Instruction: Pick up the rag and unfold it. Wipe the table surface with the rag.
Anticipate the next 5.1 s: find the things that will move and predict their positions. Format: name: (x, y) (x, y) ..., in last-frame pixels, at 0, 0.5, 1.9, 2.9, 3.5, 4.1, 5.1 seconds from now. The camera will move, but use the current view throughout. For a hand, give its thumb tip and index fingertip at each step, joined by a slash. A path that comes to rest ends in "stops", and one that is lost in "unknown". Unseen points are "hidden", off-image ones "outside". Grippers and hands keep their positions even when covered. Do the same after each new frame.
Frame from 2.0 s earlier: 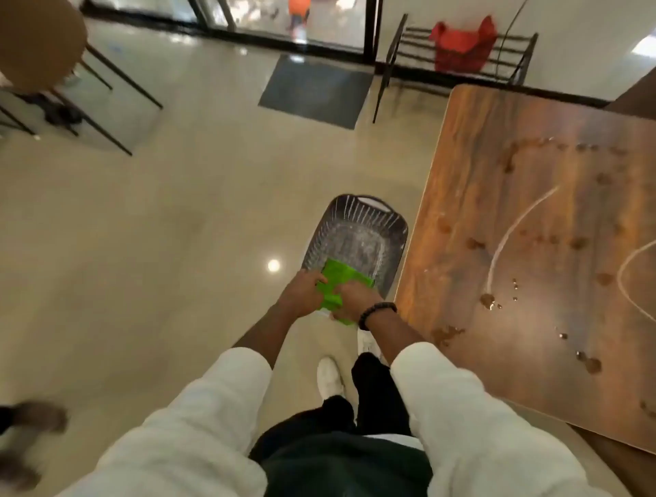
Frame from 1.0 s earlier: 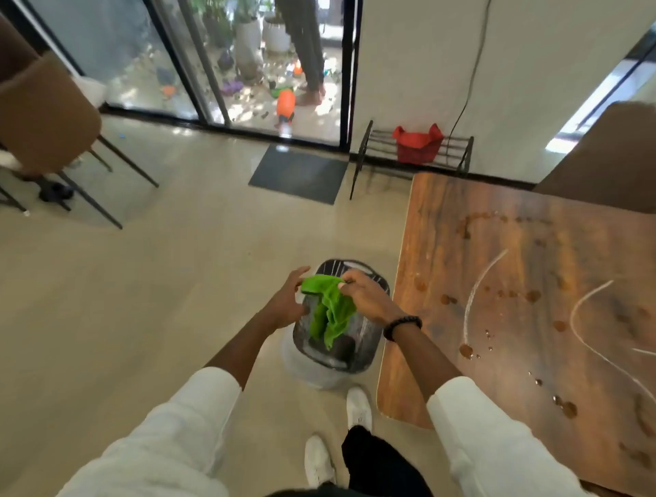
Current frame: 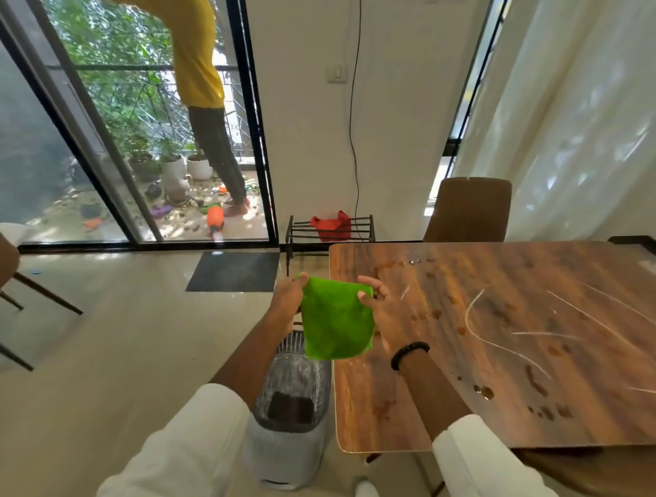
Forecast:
green rag: (337, 318) (395, 299) (430, 330) (371, 334) (358, 326) (363, 345) (383, 395)
left hand: (307, 276)/(314, 283) (390, 288)/(357, 258) (379, 349)/(374, 347) (334, 338)/(335, 340) (331, 338)/(335, 338) (326, 338)/(331, 339) (336, 408)/(351, 414)
right hand: (357, 294)/(359, 281) (409, 283)/(408, 272) (424, 322)/(422, 323) (362, 356)/(353, 340) (347, 346)/(337, 329) (352, 371)/(343, 348) (362, 406)/(357, 382)

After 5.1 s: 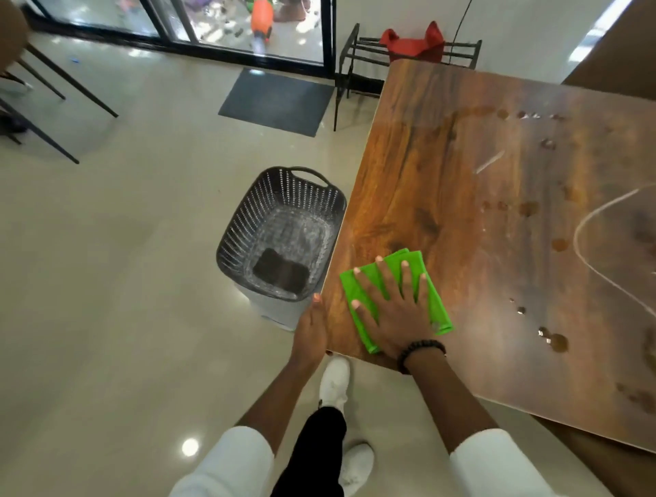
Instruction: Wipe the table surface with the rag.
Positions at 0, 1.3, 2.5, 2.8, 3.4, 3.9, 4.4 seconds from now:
green rag: (394, 297) (402, 322) (533, 381) (533, 368) (624, 363) outside (643, 331)
left hand: (320, 293)/(341, 305) (312, 296)/(336, 305) (438, 343)/(437, 310) (461, 337)/(458, 308) (474, 335)/(475, 306) (497, 314)/(486, 283) (523, 318)/(518, 286)
right hand: (358, 301)/(363, 269) (370, 319)/(378, 289) (503, 371)/(518, 342) (507, 349)/(521, 321) (588, 342)/(611, 319) (631, 351)/(642, 320) (605, 334)/(609, 299)

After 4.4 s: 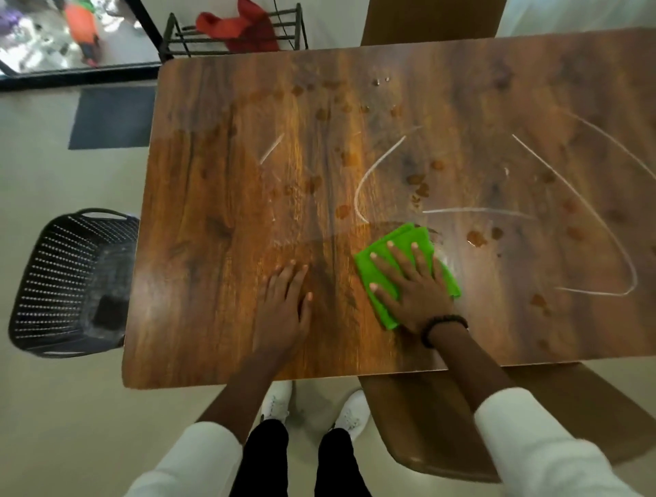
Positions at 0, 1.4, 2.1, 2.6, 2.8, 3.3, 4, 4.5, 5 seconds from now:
green rag: (404, 273) (450, 294) (312, 164) (307, 115) (225, 126) (170, 104) (180, 108) (350, 70) (211, 116)
left hand: (307, 295)/(302, 266) (332, 280)/(325, 254) (224, 194)/(219, 177) (174, 146)/(174, 135) (161, 126)/(164, 121) (146, 126)/(140, 117) (134, 128)/(147, 127) (148, 124)/(153, 124) (156, 126)/(155, 125)
right hand: (377, 285)/(378, 252) (424, 302)/(434, 279) (286, 164)/(286, 148) (283, 107)/(290, 95) (201, 134)/(194, 117) (141, 111)/(136, 101) (157, 118)/(145, 105) (327, 61)/(336, 46) (185, 123)/(179, 103)

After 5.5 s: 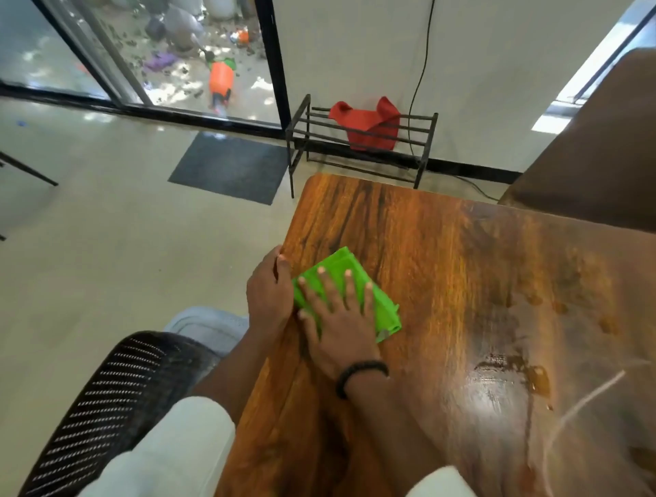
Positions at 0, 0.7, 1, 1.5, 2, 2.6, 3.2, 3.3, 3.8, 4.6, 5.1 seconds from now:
green rag: (345, 297) (513, 491) (586, 445) outside outside outside outside outside outside outside outside
left hand: (279, 257)/(284, 247) (436, 363)/(431, 330) (496, 421)/(495, 380) (515, 419)/(501, 377) (584, 453)/(575, 402) outside outside outside outside outside outside
right hand: (307, 311)/(307, 278) outside/(474, 449) (554, 438)/(554, 396) outside outside outside outside outside outside outside outside

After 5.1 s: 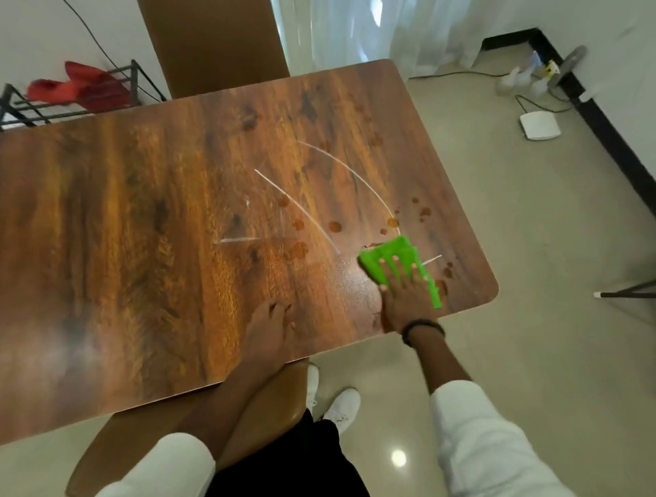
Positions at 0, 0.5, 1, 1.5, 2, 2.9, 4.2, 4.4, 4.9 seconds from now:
green rag: (399, 270) (347, 285) (394, 285) (461, 247) (429, 281) (428, 267) (438, 219) (429, 220) (411, 236)
left hand: (290, 322)/(286, 300) (302, 314)/(301, 296) (325, 309)/(323, 288) (369, 289)/(363, 271) (372, 290)/(366, 276) (346, 326)/(341, 306) (397, 256)/(387, 242) (403, 259)/(384, 244) (421, 266)/(398, 274)
right hand: (386, 283)/(387, 259) (343, 308)/(332, 285) (371, 303)/(373, 278) (438, 260)/(450, 236) (404, 313)/(407, 282) (414, 292)/(411, 265) (433, 249)/(417, 220) (438, 246)/(417, 224) (443, 263)/(413, 261)

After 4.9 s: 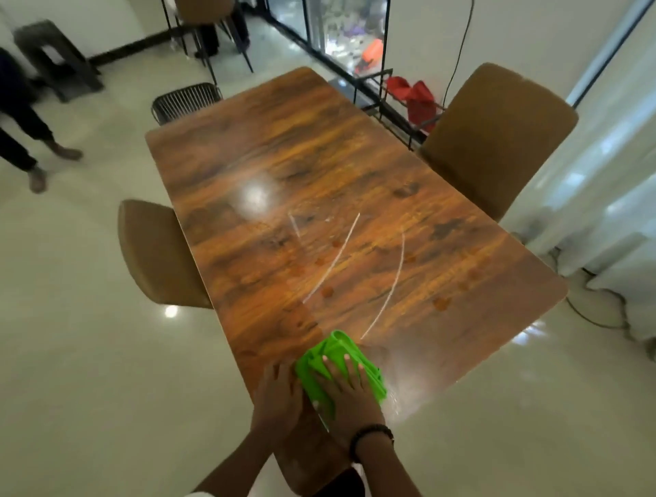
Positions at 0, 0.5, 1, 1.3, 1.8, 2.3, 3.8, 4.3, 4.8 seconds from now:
green rag: (340, 371) (425, 335) (462, 308) (507, 290) (432, 298) (536, 278) (345, 277) (375, 246) (424, 228)
left hand: (296, 381)/(292, 365) (331, 383)/(320, 359) (367, 411)/(346, 391) (392, 408)/(369, 389) (401, 366)/(378, 352) (489, 327)/(473, 306) (317, 285)/(298, 278) (339, 258)/(323, 252) (383, 231)/(369, 225)
right hand: (317, 414)/(315, 381) (401, 355)/(402, 329) (458, 332)/(447, 311) (487, 307)/(481, 288) (432, 324)/(414, 308) (524, 294)/(518, 273) (352, 308)/(332, 300) (382, 276)/(362, 267) (431, 254)/(413, 242)

